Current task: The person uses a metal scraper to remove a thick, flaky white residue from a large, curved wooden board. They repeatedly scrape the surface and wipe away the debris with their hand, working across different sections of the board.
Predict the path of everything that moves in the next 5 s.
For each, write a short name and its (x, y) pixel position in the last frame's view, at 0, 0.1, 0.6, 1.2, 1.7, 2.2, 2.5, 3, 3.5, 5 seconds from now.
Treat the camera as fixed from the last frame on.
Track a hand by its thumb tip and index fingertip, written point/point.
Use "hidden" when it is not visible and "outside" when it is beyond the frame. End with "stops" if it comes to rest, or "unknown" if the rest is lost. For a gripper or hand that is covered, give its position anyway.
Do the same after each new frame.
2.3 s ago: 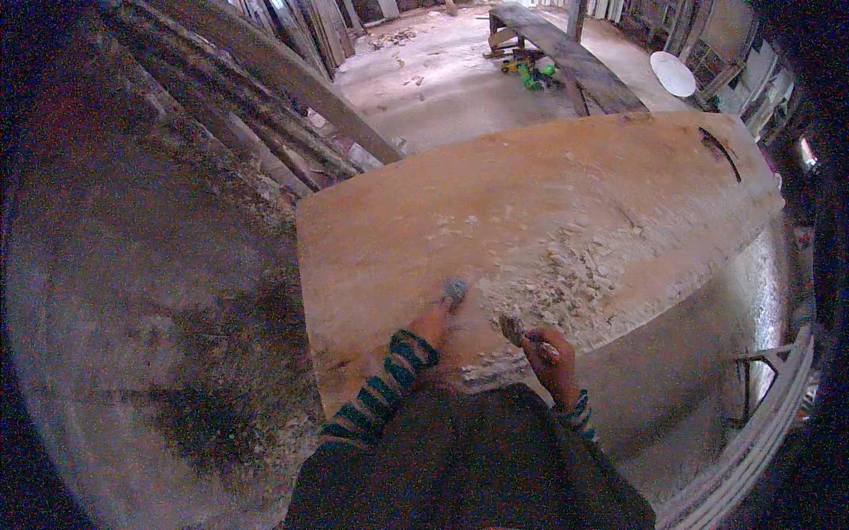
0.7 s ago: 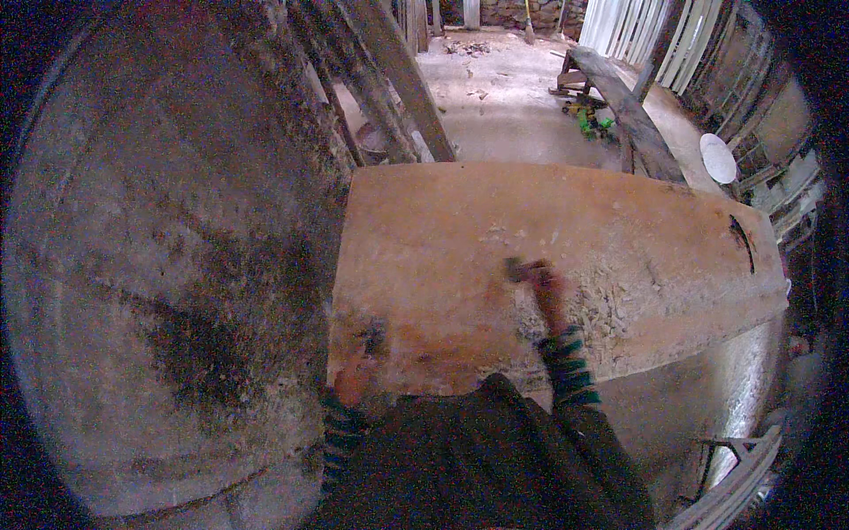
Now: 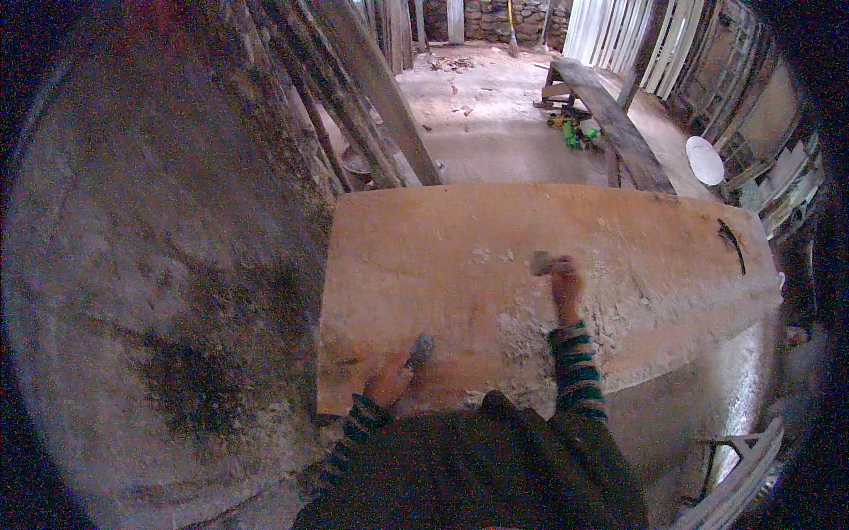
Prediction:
metal scraper: (418, 354) (399, 358) (412, 360) (417, 339) (405, 331) (332, 376) (335, 389) (377, 408) (423, 403) (433, 392)
worn paintbrush: (548, 264) (430, 279) (525, 271) (457, 273) (497, 307) (455, 292) (568, 286) (465, 379) (568, 435) (529, 454)
left hand: (411, 372)/(412, 349) (390, 378)/(389, 358) (409, 385)/(408, 371) (427, 361)/(416, 344) (408, 356)/(401, 337) (336, 401)/(318, 383) (334, 419)/(319, 401) (362, 432)/(361, 409) (405, 418)/(415, 401) (422, 397)/(435, 376)
right hand: (547, 268)/(547, 264) (440, 280)/(439, 273) (535, 265)/(534, 265) (465, 274)/(467, 275) (503, 307)/(503, 309) (471, 287)/(470, 279) (567, 286)/(568, 288) (476, 379)/(475, 384) (575, 440)/(578, 437) (530, 462)/(530, 460)

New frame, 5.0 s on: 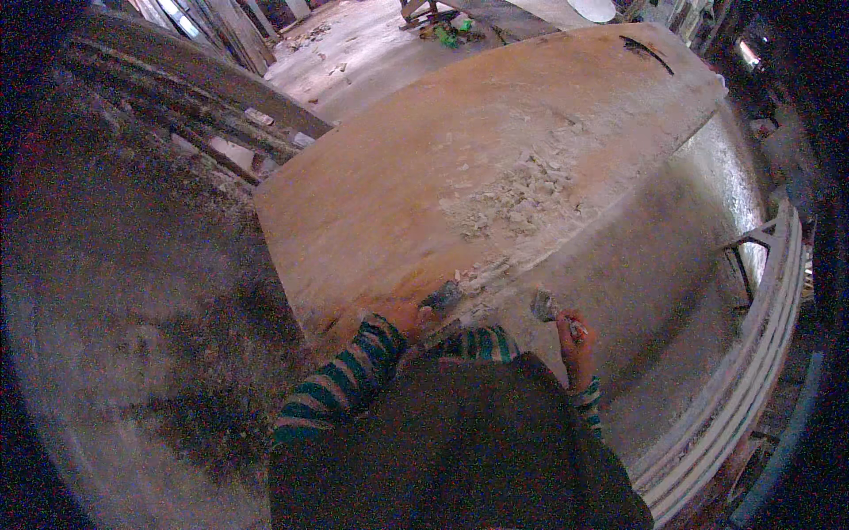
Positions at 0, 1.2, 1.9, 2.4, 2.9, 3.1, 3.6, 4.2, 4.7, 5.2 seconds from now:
metal scraper: (439, 299) (455, 307) (444, 281) (429, 283) (458, 310) (489, 317) (487, 314) (489, 313) (490, 322) (493, 327)
worn paintbrush: (550, 311) (513, 307) (521, 307) (469, 259) (427, 256) (427, 256) (420, 268) (417, 293) stops
left hand: (432, 309)/(434, 285) (450, 319)/(444, 293) (439, 305)/(433, 292) (433, 302)/(442, 302) (459, 345)/(463, 336) (451, 317)/(449, 296) (424, 295)/(414, 268) (419, 321)/(415, 303) stops
right hand: (558, 320)/(558, 318) (528, 310)/(528, 308) (542, 311)/(541, 307) (487, 263)/(486, 251) (449, 337)/(460, 314) (475, 340)/(489, 312) (485, 344)/(489, 322) (491, 341)/(494, 330) (492, 350)/(496, 333) (495, 351)/(505, 343)

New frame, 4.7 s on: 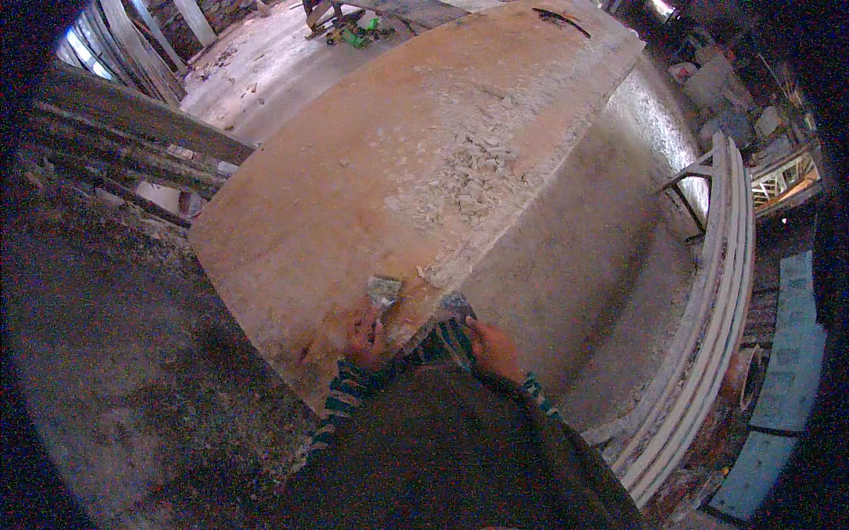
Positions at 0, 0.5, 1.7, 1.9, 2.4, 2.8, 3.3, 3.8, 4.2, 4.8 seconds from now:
metal scraper: (462, 311) (465, 315) (468, 301) (461, 304) (472, 289) (478, 287) (482, 302) (471, 287) (479, 286) (514, 285)
left hand: (387, 331)/(380, 311) (390, 330)/(379, 314) (379, 328)/(371, 311) (376, 326)/(368, 308) (376, 317)/(367, 301) stops
right hand: (471, 338)/(471, 320) (474, 339)/(481, 328) (479, 331)/(487, 320) (475, 332)/(482, 319) (480, 313)/(487, 304) (485, 312)/(493, 302) (482, 320)/(491, 316) (483, 305)/(492, 299) (484, 310)/(491, 303) (517, 309)/(527, 299)

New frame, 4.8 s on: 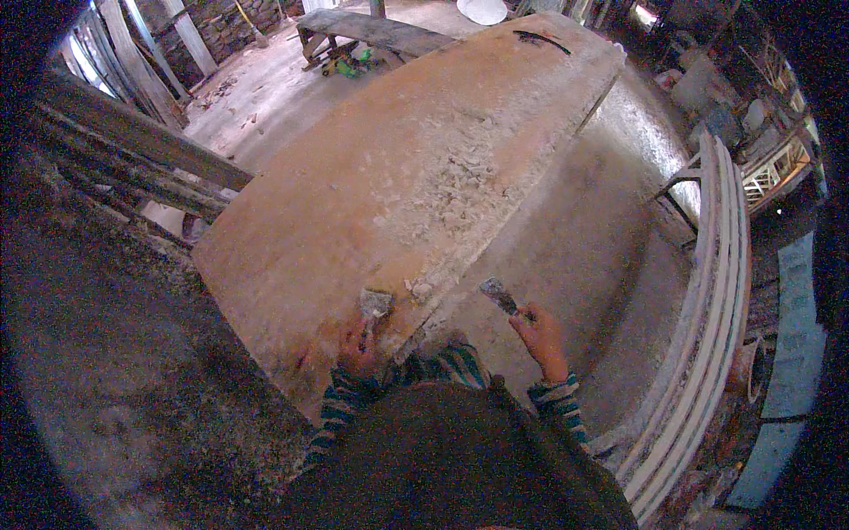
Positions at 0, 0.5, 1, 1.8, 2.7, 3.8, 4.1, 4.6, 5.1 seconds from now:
metal scraper: (503, 298) (490, 277) (507, 249) (501, 247) (447, 315) (427, 329) (430, 320) (442, 321) (449, 316)
left hand: (372, 335)/(365, 321) (378, 337)/(369, 322) (390, 345)/(366, 340) (373, 341)/(358, 329) (371, 330)/(364, 312) (415, 349)/(415, 340) (416, 343)/(416, 331) (438, 346)/(436, 329) (451, 333)/(444, 325)
right hand: (506, 321)/(517, 311) (500, 293)/(508, 285) (526, 259)/(527, 252) (512, 264)/(512, 250) (455, 345)/(460, 329) (416, 329)/(406, 332) (421, 332)/(413, 335) (445, 341)/(430, 343) (452, 325)/(446, 334)

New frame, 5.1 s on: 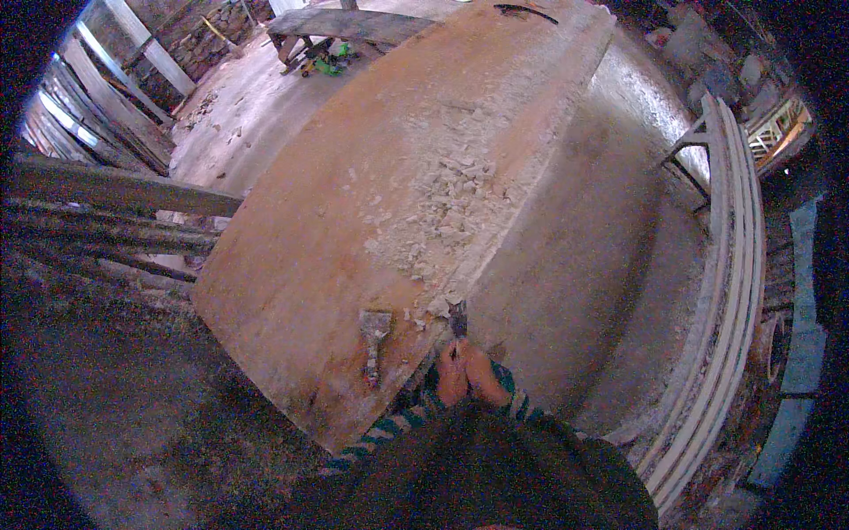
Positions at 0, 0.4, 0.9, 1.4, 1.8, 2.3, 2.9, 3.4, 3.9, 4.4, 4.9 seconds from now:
metal scraper: (459, 325) (454, 320) (479, 316) (472, 315) (474, 292) (468, 251) (493, 276) (487, 274) (499, 270) (499, 256) (513, 261)
left hand: (462, 343)/(454, 334) (470, 349)/(457, 347) (487, 351)/(481, 349) (472, 336)/(474, 331) (484, 314)/(486, 308) (488, 277)/(487, 272) (507, 300)/(503, 293) (513, 298)/(513, 290) (517, 290)/(517, 286) (518, 268)/(518, 265) (544, 279)/(537, 268)
right hand: (463, 335)/(458, 342) (467, 339)/(455, 352) (489, 340)/(478, 347) (477, 333)/(468, 336) (484, 307)/(475, 309) (471, 280)/(470, 279) (514, 289)/(509, 301) (503, 304)/(500, 307) (518, 278)/(512, 290) (509, 272)/(505, 279) (535, 272)/(530, 276)

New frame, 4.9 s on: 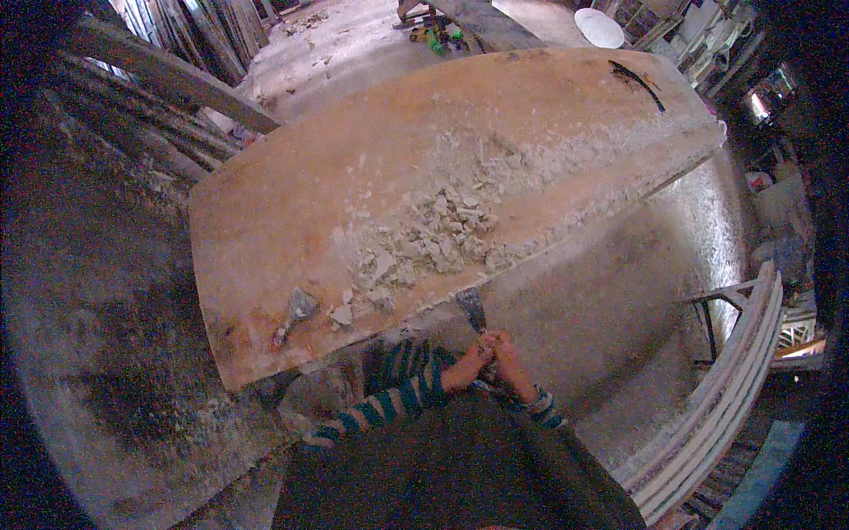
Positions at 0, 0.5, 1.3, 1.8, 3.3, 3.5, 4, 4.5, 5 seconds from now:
metal scraper: (475, 314) (518, 278) (506, 284) (475, 288) (340, 335) (343, 334) (475, 202) (351, 290) (442, 226)
left hand: (492, 348)/(496, 334) (499, 363)/(504, 349) (526, 303)/(527, 300) (512, 283)/(511, 277) (339, 377)/(337, 364) (337, 366)/(331, 344) (464, 234)/(460, 219) (340, 319)/(334, 311) (430, 237)/(428, 226)
right hand: (487, 337)/(482, 336) (536, 280)/(546, 286) (529, 278)/(536, 284) (501, 282)/(499, 279) (321, 364)/(314, 378) (329, 354)/(322, 364) (459, 215)/(442, 217) (328, 304)/(325, 314) (423, 221)/(407, 224)

